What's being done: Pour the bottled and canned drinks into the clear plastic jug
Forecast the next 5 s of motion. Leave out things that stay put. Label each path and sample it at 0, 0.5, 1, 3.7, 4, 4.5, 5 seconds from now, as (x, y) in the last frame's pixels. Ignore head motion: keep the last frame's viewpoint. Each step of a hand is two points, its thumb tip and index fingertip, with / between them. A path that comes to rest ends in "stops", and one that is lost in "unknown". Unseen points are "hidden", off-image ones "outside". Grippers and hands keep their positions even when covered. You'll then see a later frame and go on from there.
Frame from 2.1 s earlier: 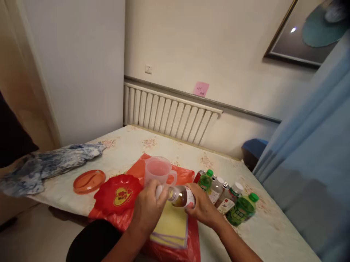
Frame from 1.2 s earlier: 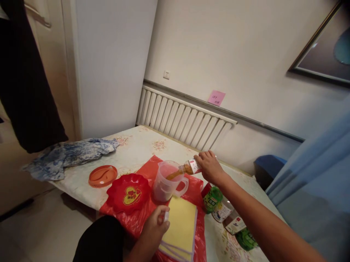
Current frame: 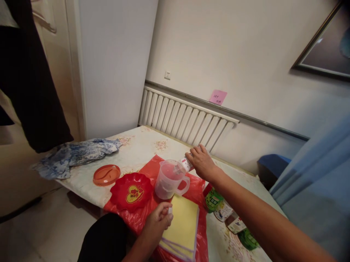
small clear bottle with pink-white label: (185, 165) (186, 162) (188, 195) (150, 163) stops
green tea bottle: (248, 239) (248, 239) (248, 239) (248, 239) (282, 229) (283, 242) (248, 248)
white bottle cap: (170, 211) (170, 205) (171, 192) (153, 152) stops
green bottle cap: (275, 219) (275, 219) (275, 219) (275, 219) (273, 215) (270, 224) (221, 231)
left hand: (175, 214)/(173, 208) (173, 210)/(172, 202) (174, 197)/(173, 187) (163, 180)/(160, 172) (185, 219)/(183, 213) (200, 232)/(200, 229) (216, 234)/(224, 225)
right hand: (193, 160)/(187, 156) (192, 163)/(191, 156) (198, 206)/(193, 193) (266, 251)/(276, 249) (252, 228)/(262, 230) (249, 241)/(255, 241) (222, 252)/(218, 232)

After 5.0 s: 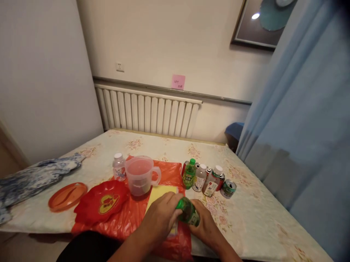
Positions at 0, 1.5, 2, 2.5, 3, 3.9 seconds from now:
green tea bottle: (188, 212) (157, 154) (154, 154) (154, 154) (154, 154) (160, 190)
green bottle cap: (179, 205) (129, 207) (130, 207) (130, 208) (131, 208) (136, 193)
left hand: (178, 209)/(184, 199) (133, 209)/(138, 200) (133, 210)/(137, 201) (134, 210)/(137, 201) (134, 210)/(137, 202) (138, 196)/(141, 188)
right hand: (191, 220)/(185, 206) (161, 149)/(157, 147) (156, 151)/(152, 148) (156, 152)/(152, 148) (157, 150)/(154, 149) (172, 193)/(164, 183)

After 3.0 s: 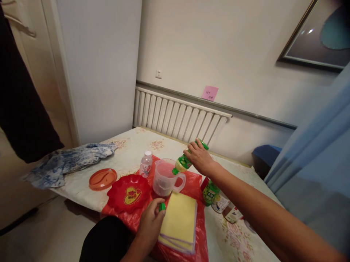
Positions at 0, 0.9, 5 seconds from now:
green tea bottle: (187, 159) (184, 196) (154, 155)
clear bottle with white label and green neck band: (233, 214) (233, 214) (237, 204)
green bottle cap: (162, 207) (170, 194) (155, 145)
left hand: (163, 210)/(165, 202) (171, 197)/(171, 190) unknown
right hand: (190, 156)/(187, 154) (199, 204)/(191, 191) (231, 204)/(241, 206)

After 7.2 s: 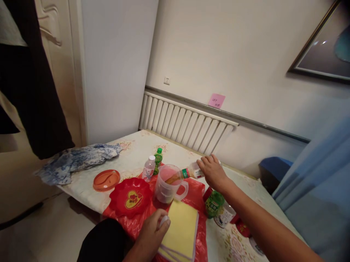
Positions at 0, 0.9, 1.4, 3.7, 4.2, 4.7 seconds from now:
clear bottle with white label and green neck band: (196, 170) (190, 175) (189, 195) (167, 156) stops
white bottle cap: (164, 220) (162, 195) (173, 184) hidden (169, 147) (169, 147)
left hand: (169, 218)/(169, 221) (165, 199)/(164, 190) (174, 188)/(176, 180) (183, 147)/(183, 143) (196, 229)/(199, 224) unknown
right hand: (205, 168)/(198, 162) (202, 181)/(195, 171) (200, 207)/(193, 193) unknown

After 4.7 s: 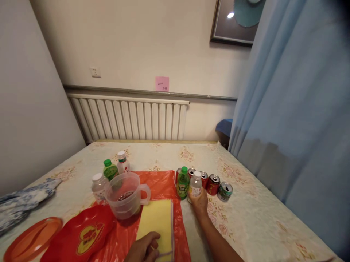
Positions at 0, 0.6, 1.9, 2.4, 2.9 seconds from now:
clear bottle with white patterned label: (195, 188) (171, 230) (140, 177) (130, 180) (131, 180)
white bottle cap: (197, 174) (161, 226) (111, 249) (112, 247) (111, 242)
right hand: (190, 190)/(196, 187) (175, 238)/(171, 216) (152, 169)/(144, 166) (138, 169)/(132, 169) (144, 172)/(136, 169)

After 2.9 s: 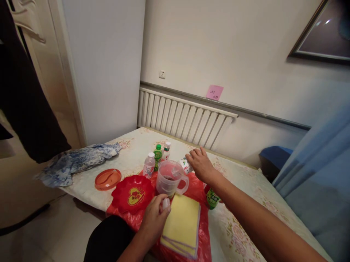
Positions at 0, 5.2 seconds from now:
clear bottle with white patterned label: (184, 165) (164, 161)
white bottle cap: (166, 203) (165, 156)
left hand: (167, 207)/(169, 197) (168, 227)/(177, 221)
right hand: (193, 163)/(187, 158) (211, 190)/(218, 191)

